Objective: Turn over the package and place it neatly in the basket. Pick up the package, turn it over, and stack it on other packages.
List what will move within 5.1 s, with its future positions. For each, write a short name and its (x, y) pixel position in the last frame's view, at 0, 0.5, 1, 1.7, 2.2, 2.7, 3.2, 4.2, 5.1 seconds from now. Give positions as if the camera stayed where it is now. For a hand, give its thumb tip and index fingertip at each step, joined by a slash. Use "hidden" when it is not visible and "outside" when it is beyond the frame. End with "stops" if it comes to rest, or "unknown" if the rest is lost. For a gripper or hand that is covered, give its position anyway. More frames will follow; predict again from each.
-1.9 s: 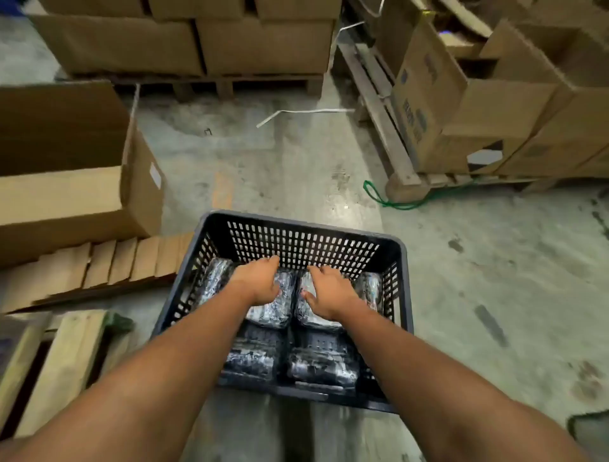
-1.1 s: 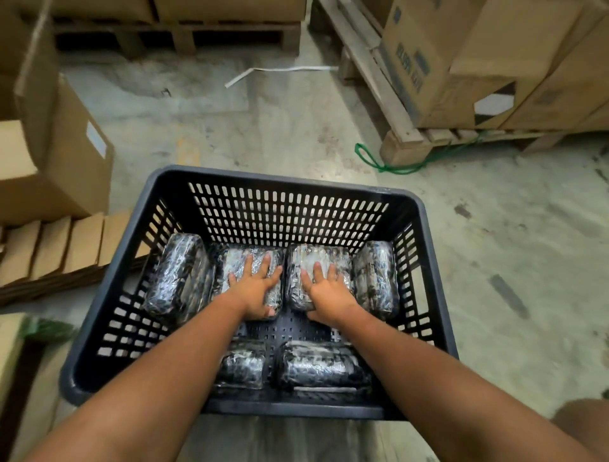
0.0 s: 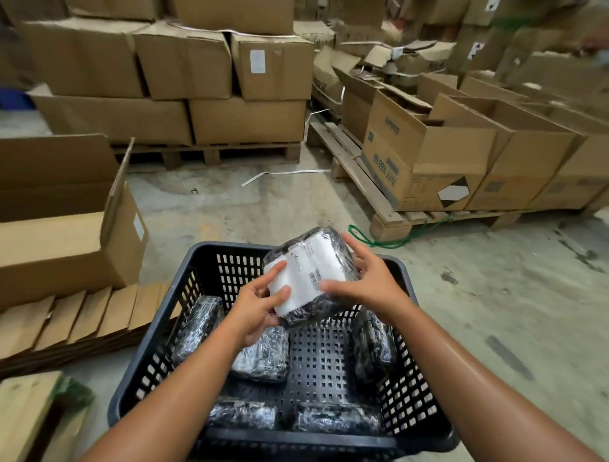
black plastic-wrapped package with white label: (310, 276) (325, 284) (312, 315) (318, 330) (322, 334) (324, 341) (322, 342) (329, 365) (329, 365)
black plastic-wrapped package with white label: (374, 345) (374, 345) (374, 345) (374, 345) (374, 345) (374, 345) (359, 342) (333, 294) (328, 317)
left hand: (292, 295)/(289, 266) (305, 290)/(313, 238) (294, 317)/(303, 272) (318, 355)/(312, 297) (321, 359)/(311, 308) (319, 366)/(306, 312) (317, 366)/(321, 322) (331, 318)/(329, 256) (332, 348)/(320, 279)
right hand: (323, 285)/(340, 234) (351, 281)/(351, 255) (328, 284)/(337, 258) (322, 367)/(343, 299) (329, 369)/(342, 309) (328, 360)/(334, 314) (346, 331)/(358, 297) (352, 259)/(352, 257) (332, 358)/(349, 277)

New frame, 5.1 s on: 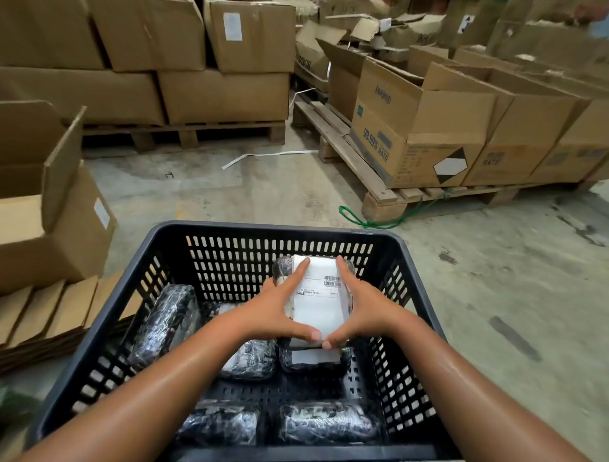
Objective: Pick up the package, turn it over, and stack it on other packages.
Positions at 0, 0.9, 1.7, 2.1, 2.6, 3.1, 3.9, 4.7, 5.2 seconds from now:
black plastic-wrapped package with white label: (316, 300) (314, 318) (312, 352) stops
black plastic-wrapped package with white label: (328, 422) (328, 422) (320, 423) (322, 397) (317, 310) (314, 277) (315, 301) (317, 304) (322, 304)
left hand: (323, 338)/(307, 258) (298, 363)/(295, 282) (301, 420)/(322, 381) (289, 411)/(326, 363) (274, 294)/(297, 258) (270, 254)/(276, 223) (297, 349)/(291, 267) (303, 352)/(295, 268) (196, 319)/(204, 266)
right hand: (324, 349)/(341, 256) (320, 356)/(335, 279) (355, 445)/(348, 403) (356, 413)/(350, 374) (351, 298)/(347, 258) (336, 273)/(329, 236) (317, 337)/(326, 268) (313, 341)/(329, 271) (223, 329)/(228, 274)

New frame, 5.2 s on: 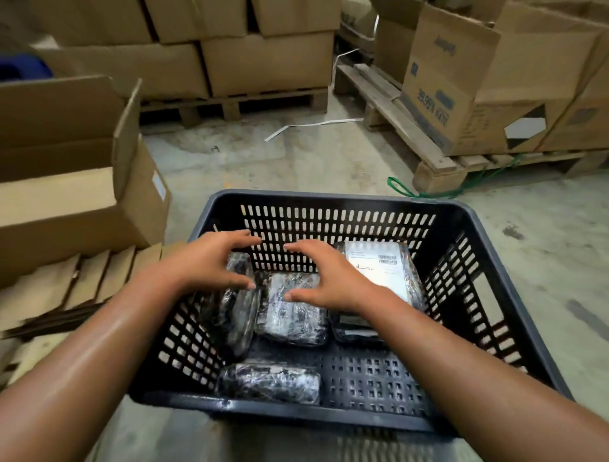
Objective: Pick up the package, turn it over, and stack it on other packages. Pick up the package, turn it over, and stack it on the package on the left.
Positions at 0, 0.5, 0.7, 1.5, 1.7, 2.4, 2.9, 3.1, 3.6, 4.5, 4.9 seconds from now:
black plastic-wrapped package with white label: (293, 309) (293, 309) (279, 294) (296, 241) (323, 235) (303, 248) (288, 264) (286, 266) (289, 293) (291, 293) (276, 302)
left hand: (257, 285)/(261, 234) (232, 279)/(204, 210) (228, 277)/(205, 211) (264, 270)/(247, 195) (301, 247)/(281, 157) (289, 279)/(263, 198) (277, 309)/(269, 226) (278, 309)/(273, 228) (289, 324)/(283, 281) (289, 324)/(277, 274) (256, 260)/(261, 232)
right hand: (282, 295)/(284, 242) (307, 336)/(272, 289) (300, 321)/(270, 283) (325, 226)/(306, 195) (344, 208)/(316, 177) (308, 302)/(313, 212) (309, 313)/(314, 230) (307, 312)/(316, 233) (301, 313)/(310, 269) (312, 328)/(330, 300) (287, 307)/(284, 291)

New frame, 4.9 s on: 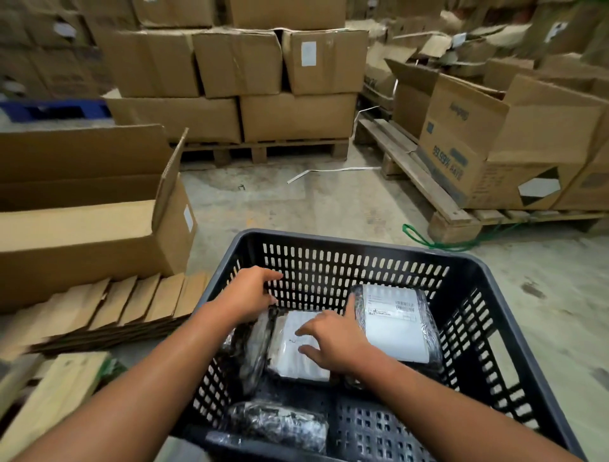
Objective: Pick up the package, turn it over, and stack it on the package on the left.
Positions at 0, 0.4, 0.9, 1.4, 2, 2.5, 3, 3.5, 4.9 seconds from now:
black plastic-wrapped package with white label: (245, 345) (248, 341) (262, 337) (305, 297) (312, 313) (303, 325) (305, 328) (306, 333) (307, 365)
black plastic-wrapped package with white label: (278, 426) (278, 426) (278, 426) (278, 426) (278, 426) (278, 426) (278, 426) (278, 426) (297, 388)
left hand: (273, 297)/(280, 270) (242, 295)/(266, 284) (266, 297)/(270, 280) (289, 272)/(292, 235) (304, 338)/(301, 262) (285, 354)/(293, 283) (286, 368)/(284, 293) (286, 372)/(286, 296) (277, 365)/(298, 338)
right hand: (299, 347)/(297, 331) (256, 379)/(238, 332) (274, 356)/(264, 318) (347, 273)/(332, 247) (323, 312)/(335, 262) (314, 341)/(317, 277) (318, 366)/(319, 299) (305, 352)/(310, 306) (325, 379)/(312, 359)

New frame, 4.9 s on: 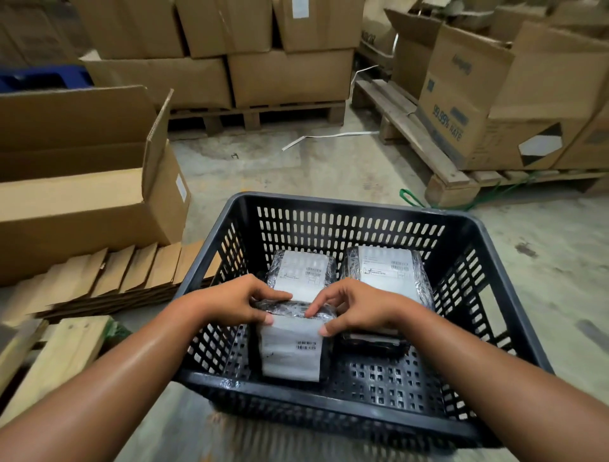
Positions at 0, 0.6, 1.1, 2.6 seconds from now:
black plastic-wrapped package with white label: (292, 341) (298, 267) (302, 277) (305, 273)
left hand: (273, 322)/(293, 296) (276, 253)/(275, 214) (285, 266)/(281, 232) (293, 315)/(281, 234)
right hand: (319, 332)/(306, 315) (324, 251)/(327, 218) (312, 325)/(317, 243) (305, 304)/(324, 248)

